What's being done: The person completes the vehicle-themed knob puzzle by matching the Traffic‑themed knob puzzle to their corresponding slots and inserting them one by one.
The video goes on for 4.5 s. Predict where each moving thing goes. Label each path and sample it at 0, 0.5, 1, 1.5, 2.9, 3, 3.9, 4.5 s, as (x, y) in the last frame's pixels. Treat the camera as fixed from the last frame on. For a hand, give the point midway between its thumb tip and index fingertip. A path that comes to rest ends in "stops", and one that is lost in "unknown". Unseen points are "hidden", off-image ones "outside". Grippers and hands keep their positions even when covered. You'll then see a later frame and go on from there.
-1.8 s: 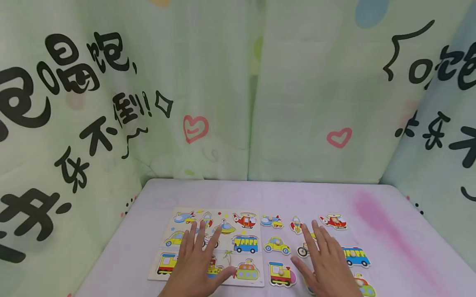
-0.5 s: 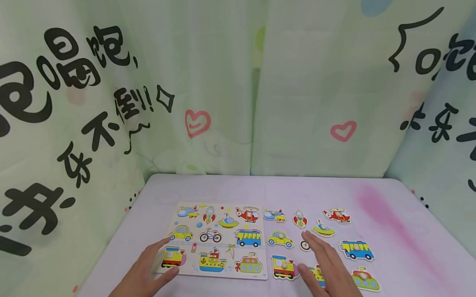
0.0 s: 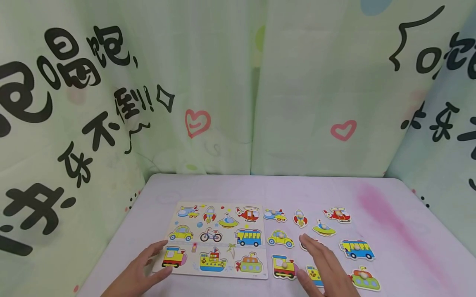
right hand: (298, 247) (294, 250) (292, 254) (289, 245) (281, 220) (280, 218) (278, 212) (278, 212)

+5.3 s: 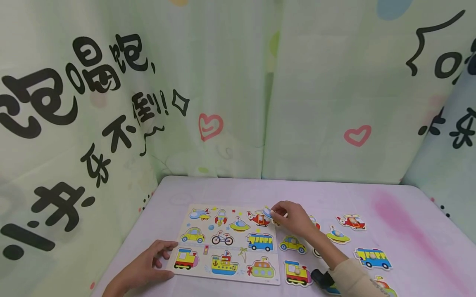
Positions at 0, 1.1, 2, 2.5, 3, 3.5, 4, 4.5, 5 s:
blue and yellow airplane puzzle piece: (270, 214) (237, 213) (217, 213) (208, 214) (198, 212) stops
right hand: (277, 212) (244, 211) (227, 212) (218, 211) (209, 209) stops

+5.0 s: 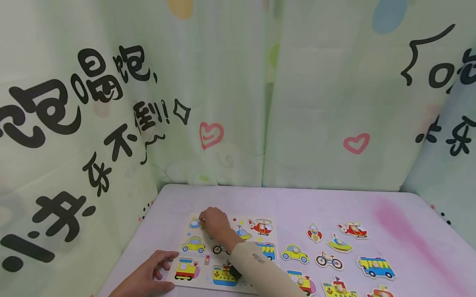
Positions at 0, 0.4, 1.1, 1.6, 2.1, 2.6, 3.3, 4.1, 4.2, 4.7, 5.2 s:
right hand: (208, 218) (207, 217) (210, 221) (219, 226) (239, 228) (267, 237) (288, 239) (293, 239) (295, 240) (299, 241) (300, 239)

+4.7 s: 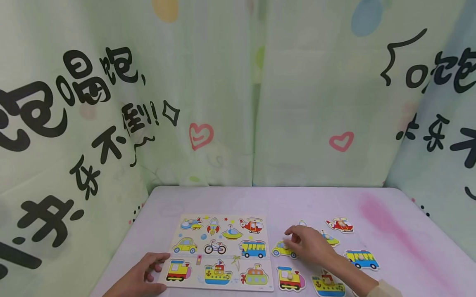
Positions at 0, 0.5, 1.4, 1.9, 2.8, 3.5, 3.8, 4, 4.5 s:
red-finned rocket puzzle piece: (302, 224) (302, 224) (302, 224) (302, 224) (303, 229) (301, 226) (300, 226) (297, 225) (286, 222)
right hand: (289, 238) (290, 236) (301, 231) (305, 228) (306, 226) (304, 224) (303, 223) (301, 222) (290, 219)

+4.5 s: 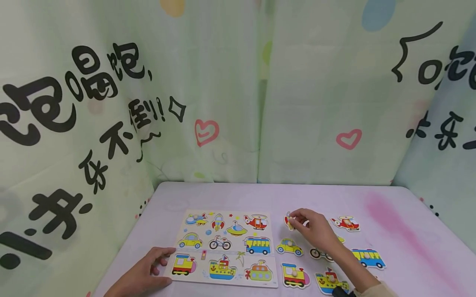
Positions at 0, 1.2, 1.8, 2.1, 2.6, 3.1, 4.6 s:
red-finned rocket puzzle piece: (291, 220) (269, 216) (255, 213) (249, 214) (240, 216) (228, 218) (217, 224)
right hand: (295, 217) (273, 213) (261, 211) (255, 213) (245, 213) (235, 214) (225, 218)

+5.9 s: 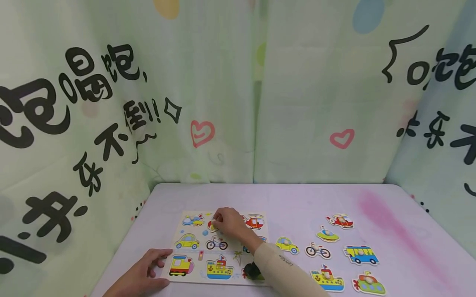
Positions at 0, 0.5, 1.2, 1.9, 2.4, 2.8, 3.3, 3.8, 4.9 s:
right hand: (220, 219) (221, 219) (222, 219) (227, 219) (235, 228) (247, 231) (265, 231) (271, 235) (295, 233)

